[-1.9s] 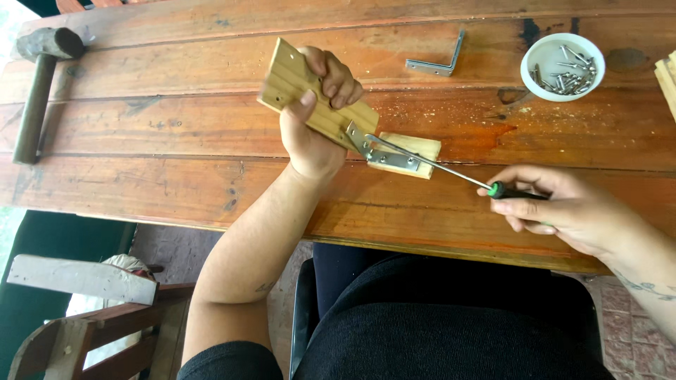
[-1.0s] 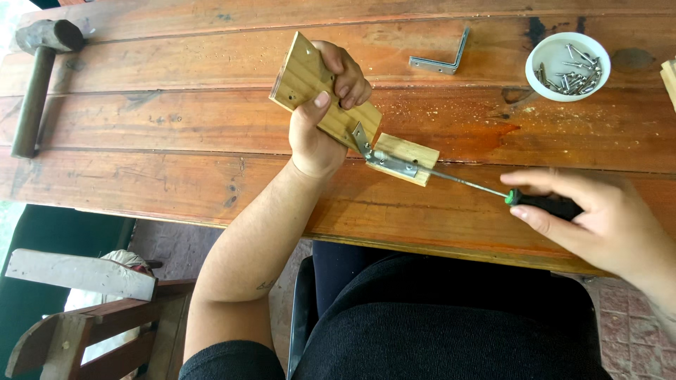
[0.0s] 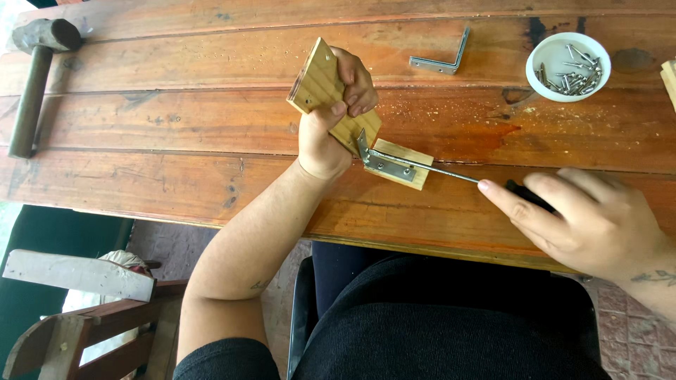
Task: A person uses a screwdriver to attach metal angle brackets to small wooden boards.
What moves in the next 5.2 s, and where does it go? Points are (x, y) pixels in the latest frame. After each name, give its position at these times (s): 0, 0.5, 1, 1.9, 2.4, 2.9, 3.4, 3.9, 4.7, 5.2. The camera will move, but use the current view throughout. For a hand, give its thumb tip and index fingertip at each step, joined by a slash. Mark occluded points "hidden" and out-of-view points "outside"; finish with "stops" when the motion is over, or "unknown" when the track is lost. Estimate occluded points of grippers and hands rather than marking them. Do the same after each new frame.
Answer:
wooden boards joined by metal angle bracket: (353, 127) (356, 130) (360, 136) (356, 134) (347, 123) (353, 127) (354, 126) (359, 128) (362, 134) (364, 140)
screwdriver with black and green handle: (488, 185) (486, 187) (493, 187) (485, 206) (482, 180) (485, 182) (488, 180) (497, 174) (483, 195) (482, 207)
left hand: (345, 104)/(346, 83) (351, 113)/(348, 86) (358, 119)/(356, 94) (350, 119)/(348, 92) (333, 88)/(338, 74) (346, 99)/(350, 82) (347, 92)/(353, 81) (356, 99)/(358, 85) (358, 111)/(357, 88) (362, 124)/(360, 98)
right hand: (521, 190)/(485, 181) (499, 208)/(480, 182) (522, 203)/(492, 186) (504, 219)/(471, 198) (530, 194)/(476, 179) (519, 197)/(479, 181) (537, 185)/(477, 179) (525, 176)/(476, 170) (494, 209)/(465, 188) (497, 209)/(462, 195)

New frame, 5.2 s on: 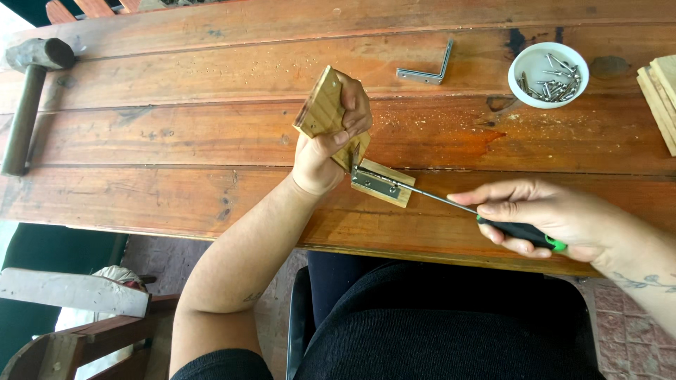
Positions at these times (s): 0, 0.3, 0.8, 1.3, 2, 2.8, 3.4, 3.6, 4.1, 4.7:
wooden boards joined by metal angle bracket: (351, 150) (347, 145) (343, 137) (344, 140) (346, 139) (346, 139) (342, 136) (341, 137) (345, 140) (335, 134)
screwdriver with black and green handle: (471, 211) (463, 219) (486, 190) (470, 186) (468, 187) (472, 198) (482, 204) (483, 191) (477, 191) (467, 194)
left hand: (349, 135)/(346, 110) (344, 126)/(339, 104) (331, 64)/(346, 84) (342, 67)/(358, 93) (352, 83)/(360, 97) (352, 101)/(354, 97) (345, 92)/(348, 94) (337, 81)/(345, 91) (346, 80)/(354, 96) (334, 93)/(341, 89)
right hand: (485, 213)/(451, 200) (480, 216)/(444, 203) (521, 194)/(486, 188) (524, 180)/(464, 183) (527, 185)/(457, 186) (490, 211)/(458, 191) (500, 216)/(466, 191) (516, 204)/(481, 189) (507, 201)/(476, 189) (519, 199)/(459, 193)

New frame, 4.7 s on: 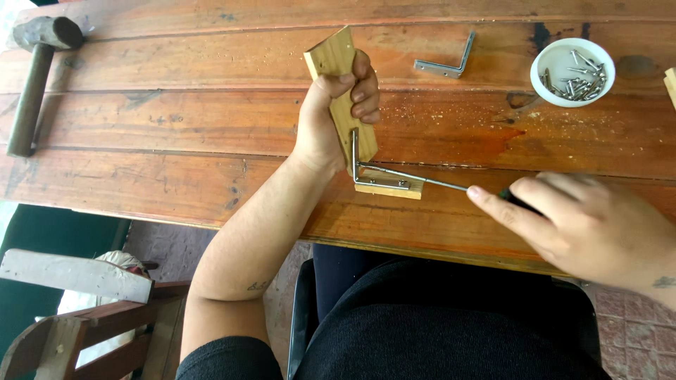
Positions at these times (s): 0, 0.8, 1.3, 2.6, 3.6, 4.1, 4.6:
wooden boards joined by metal angle bracket: (352, 125) (362, 134) (357, 125) (363, 125) (358, 130) stops
screwdriver with black and green handle: (484, 192) (486, 212) (505, 205) (467, 128) (494, 190) (491, 189) (489, 186)
left hand: (354, 82)/(360, 78) (372, 110)/(373, 94) (351, 79)/(360, 78) (334, 65)/(351, 72) (357, 67)/(368, 81) (359, 71)/(365, 87) (370, 101)/(372, 90)
right hand: (538, 200)/(476, 191) (510, 213)/(469, 204) (526, 227)/(500, 201) (429, 178)/(455, 162) (528, 191)/(491, 187) (523, 188)/(485, 185) (516, 195)/(483, 183)

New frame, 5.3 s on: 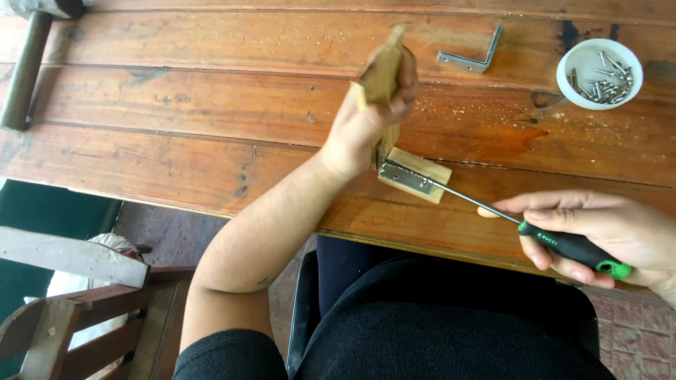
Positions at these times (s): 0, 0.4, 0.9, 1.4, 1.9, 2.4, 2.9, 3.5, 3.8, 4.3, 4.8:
wooden boards joined by metal angle bracket: (389, 132) (377, 121) (382, 127) (382, 123) (386, 126) (384, 123) (387, 127) (387, 130) (386, 127) (379, 124) (385, 125)
screwdriver with black and green handle: (511, 218) (534, 192) (522, 191) (512, 191) (510, 210) (529, 205) (522, 194) (524, 193) (518, 185) (507, 190) (507, 206)
left hand: (403, 107)/(400, 88) (373, 56)/(382, 65) (388, 62)/(395, 78) (394, 75)/(393, 77) (401, 91)/(403, 78) (398, 74)/(397, 72) (401, 55)/(398, 79) (398, 55)/(399, 79) (394, 52)/(396, 76) (393, 66)/(390, 69) (399, 78)/(397, 78)
right hand: (536, 219)/(492, 209) (571, 203)/(529, 187) (564, 197)/(506, 185) (572, 194)/(495, 183) (528, 219)/(487, 198) (539, 221)/(503, 187) (559, 198)/(509, 188) (566, 199)/(508, 184) (554, 185)/(499, 174) (517, 206)/(489, 180) (516, 204)/(483, 200)

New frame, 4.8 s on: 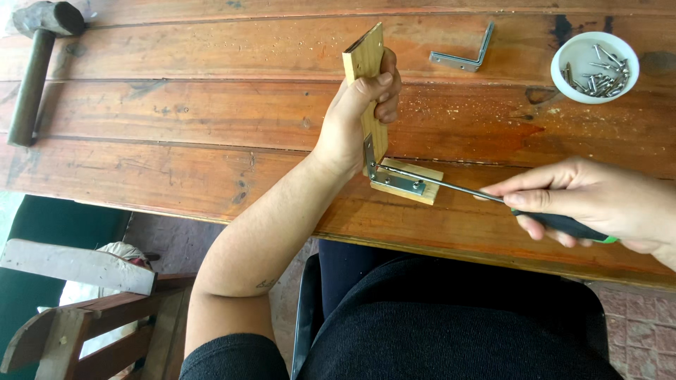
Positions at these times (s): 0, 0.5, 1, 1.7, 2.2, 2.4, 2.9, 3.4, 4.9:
screwdriver with black and green handle: (505, 203) (512, 187) (520, 171) (514, 201) (522, 209) (515, 210) (500, 206) (494, 211) (523, 188)
left hand: (387, 80)/(386, 80) (390, 65)/(397, 53) (372, 44)/(378, 74) (362, 65)/(391, 73) (360, 81)/(396, 76) (357, 86)/(393, 81) (353, 89)/(379, 84) (351, 94)/(377, 85) (364, 78)/(386, 86)
right hand: (514, 200)/(481, 197) (545, 201)/(509, 177) (541, 185)/(520, 161) (536, 206)/(512, 184) (541, 211)/(510, 193) (543, 221)/(506, 201) (530, 217)/(492, 197) (509, 231)/(479, 195) (559, 185)/(492, 182)

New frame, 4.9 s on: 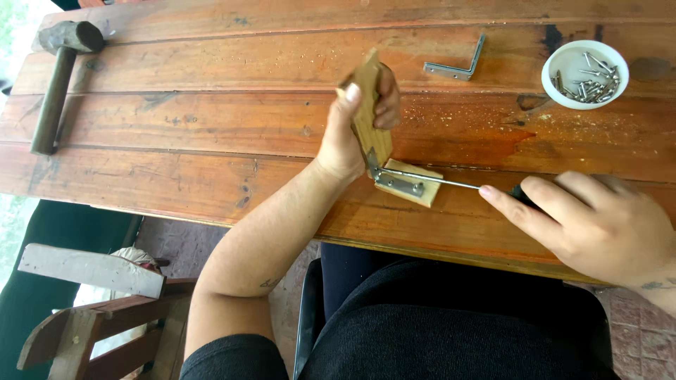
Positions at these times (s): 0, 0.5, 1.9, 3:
wooden boards joined by metal angle bracket: (376, 139) (376, 134) (438, 129) (452, 113)
screwdriver with black and green handle: (499, 192) (501, 193) (644, 182) (644, 182)
left hand: (356, 89)/(380, 96) (353, 101)/(377, 95) (375, 49)/(418, 62) (350, 89)/(444, 32)
right hand: (553, 191)/(487, 188) (514, 205)/(491, 189) (470, 177)/(485, 129) (474, 188)/(516, 132)

